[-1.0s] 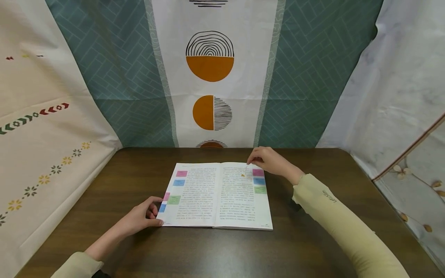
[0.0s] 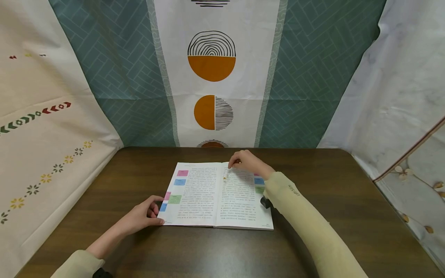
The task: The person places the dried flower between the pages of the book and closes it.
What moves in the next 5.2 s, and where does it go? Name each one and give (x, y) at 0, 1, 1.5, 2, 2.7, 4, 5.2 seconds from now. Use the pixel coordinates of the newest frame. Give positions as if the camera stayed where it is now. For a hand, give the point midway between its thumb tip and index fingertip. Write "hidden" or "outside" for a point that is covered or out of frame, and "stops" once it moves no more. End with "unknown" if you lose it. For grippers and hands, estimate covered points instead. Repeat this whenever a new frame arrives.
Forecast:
right hand: (228, 167) (230, 177) (230, 176) (230, 176) (230, 177) (254, 184) (267, 210)

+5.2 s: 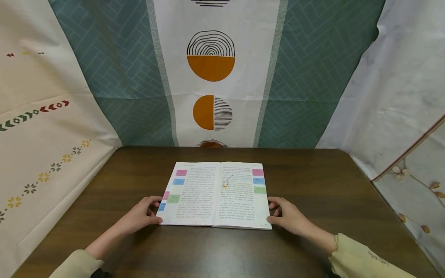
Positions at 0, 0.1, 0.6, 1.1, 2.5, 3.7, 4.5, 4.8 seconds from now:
paperback book: (216, 194) (216, 194) (216, 194) (216, 194) (216, 194) (223, 191) (237, 192) (240, 193)
left hand: (160, 211) (161, 210) (163, 210) (163, 208) (164, 196) (197, 165) (239, 167) (251, 173)

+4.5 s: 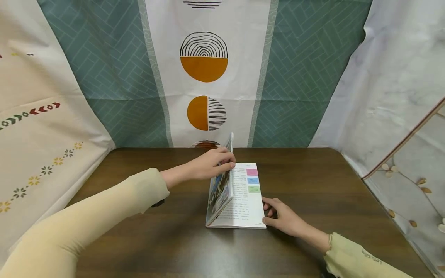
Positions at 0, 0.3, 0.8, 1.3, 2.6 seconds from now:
left hand: (232, 167) (244, 173) (255, 185) (258, 192) unknown

